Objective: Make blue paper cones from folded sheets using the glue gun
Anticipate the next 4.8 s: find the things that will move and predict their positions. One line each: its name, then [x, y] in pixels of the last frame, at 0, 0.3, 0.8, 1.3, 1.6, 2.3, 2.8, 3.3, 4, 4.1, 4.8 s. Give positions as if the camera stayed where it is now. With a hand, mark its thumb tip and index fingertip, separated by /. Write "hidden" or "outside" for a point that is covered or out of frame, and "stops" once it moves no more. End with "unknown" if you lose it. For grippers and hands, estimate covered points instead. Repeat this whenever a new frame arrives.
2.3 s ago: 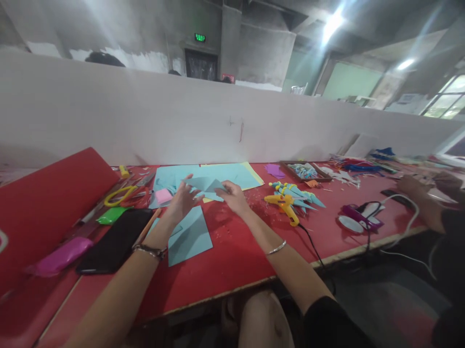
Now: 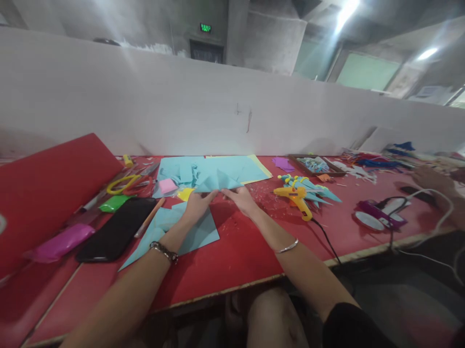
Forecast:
small folded blue paper triangle: [219, 183] [218, 183] [220, 185] [221, 188] [215, 192] [212, 192] [210, 190] [214, 195] [220, 194] [220, 193] [225, 201]
left hand: [219, 191]/[215, 199] [218, 191]/[210, 203] [219, 193]/[216, 196] [223, 199]/[217, 197] [223, 195]/[216, 200] [220, 192]/[214, 201] [215, 190]/[206, 201] [218, 192]/[206, 204] [216, 190]/[211, 207] [214, 189]/[211, 206] [220, 199]/[211, 214]
right hand: [220, 190]/[222, 193] [220, 191]/[222, 193] [218, 196]/[220, 194] [215, 199]/[212, 194] [214, 201]/[212, 199] [222, 189]/[225, 188] [215, 195]/[218, 195] [215, 195]/[219, 198] [217, 191]/[220, 198] stops

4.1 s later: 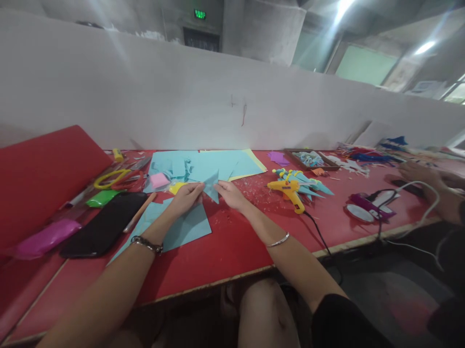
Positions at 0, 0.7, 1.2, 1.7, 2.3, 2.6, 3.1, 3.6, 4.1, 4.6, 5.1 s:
small folded blue paper triangle: [211, 188] [217, 196] [216, 196] [213, 187] [213, 191] [214, 190] [212, 190] [209, 192] [213, 189] [214, 186] [209, 185]
left hand: [206, 184]/[202, 200] [212, 193]/[203, 208] [212, 195]/[207, 207] [207, 187]/[205, 202] [206, 187]/[204, 202] [210, 190]/[205, 203] [210, 190]/[202, 203] [205, 184]/[204, 194] [213, 195]/[212, 208] [218, 197]/[211, 203] [212, 191]/[206, 204]
right hand: [210, 185]/[213, 193] [210, 184]/[213, 190] [216, 181]/[219, 189] [219, 181]/[214, 172] [212, 187]/[215, 190] [212, 186]/[218, 188] [214, 187]/[212, 175] [217, 194]/[204, 191] [211, 185]/[221, 187] [210, 189]/[213, 184] [210, 187]/[216, 198]

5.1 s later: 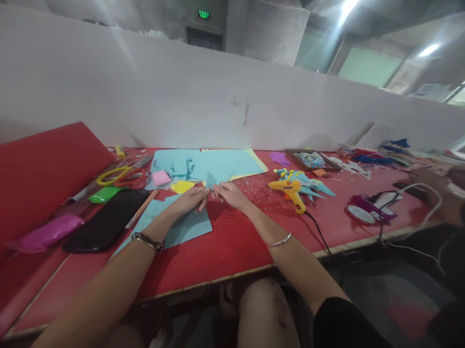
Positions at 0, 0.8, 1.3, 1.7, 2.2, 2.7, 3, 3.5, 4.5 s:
small folded blue paper triangle: [211, 183] [208, 190] [207, 192] [206, 192] [209, 189] [223, 180] [222, 182] [220, 181] [225, 182]
blue paper sheet: [192, 223] [192, 223] [192, 223] [192, 223] [192, 223] [192, 223] [190, 216] [196, 239] [239, 231]
left hand: [214, 189]/[208, 202] [211, 186]/[202, 197] [207, 181]/[202, 193] [205, 180]/[202, 189] [193, 171]/[192, 190] [209, 193]/[208, 196] [215, 245]/[211, 217] [205, 282]/[222, 250] [181, 251]/[188, 229]
right hand: [212, 185]/[218, 197] [209, 192]/[211, 197] [208, 195]/[210, 199] [207, 194]/[210, 199] [213, 186]/[215, 196] [225, 178]/[225, 184] [222, 179]/[222, 185] [214, 187]/[215, 193] [242, 204]/[238, 213]

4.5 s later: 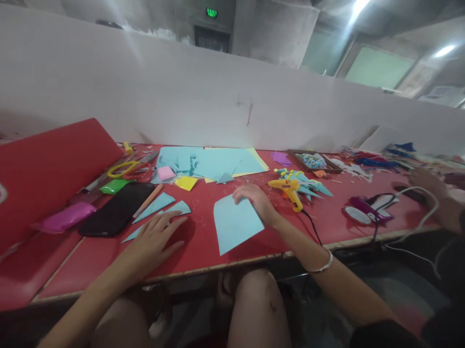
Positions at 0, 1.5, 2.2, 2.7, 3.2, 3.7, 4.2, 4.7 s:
left hand: [183, 239]/[189, 220] [231, 237]/[223, 210] [231, 238]/[221, 207] [231, 239]/[221, 208] [233, 242]/[220, 208] [232, 244]/[218, 211] [231, 246]/[227, 218] [229, 249]/[225, 218]
right hand: [240, 199]/[236, 207] [226, 222]/[228, 220] [223, 214]/[227, 216] [223, 213]/[227, 216] [223, 213]/[229, 215] [223, 211]/[229, 215] [224, 212]/[229, 214] [238, 230]/[231, 233]

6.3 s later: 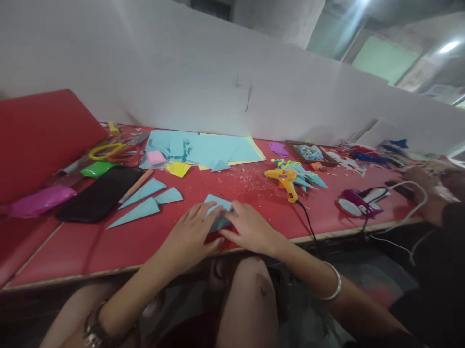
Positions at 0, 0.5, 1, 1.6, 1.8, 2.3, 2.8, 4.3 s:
blue paper sheet: [218, 212] [201, 228] [206, 242] [211, 230] [211, 227] [209, 224] [210, 223] [206, 224]
left hand: [219, 237]/[222, 211] [203, 249]/[215, 226] [186, 241]/[204, 240] [185, 245]/[198, 238] [194, 241]/[197, 241] [197, 236]/[186, 240] [194, 231]/[177, 241] [188, 237]/[178, 240]
right hand: [221, 230]/[221, 213] [219, 247]/[211, 236] [223, 241]/[208, 236] [219, 244]/[214, 243] [215, 243]/[213, 243] [211, 234]/[222, 238] [212, 229]/[221, 231] [209, 235]/[215, 233]

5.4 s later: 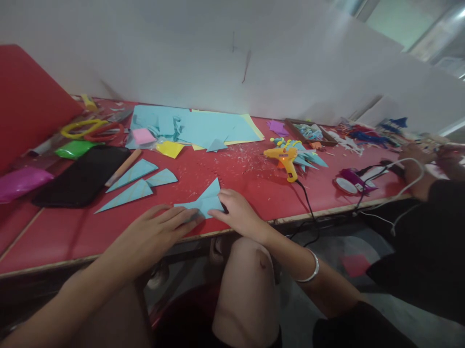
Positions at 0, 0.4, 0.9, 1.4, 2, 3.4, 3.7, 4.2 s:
blue paper sheet: [206, 203] [203, 205] [202, 205] [204, 205] [198, 206] [224, 198] stops
left hand: [167, 231]/[201, 225] [148, 237]/[180, 230] [150, 237]/[176, 231] [154, 236]/[176, 230] [155, 236]/[177, 228] [209, 198]/[212, 185] [209, 196]/[213, 190] [210, 197]/[213, 191]
right hand: [207, 211]/[218, 211] [212, 210]/[212, 187] [221, 217]/[195, 221] [238, 223]/[224, 216] [207, 219]/[196, 191] [224, 182]/[221, 182] [227, 184]/[221, 184] [230, 184]/[226, 182]

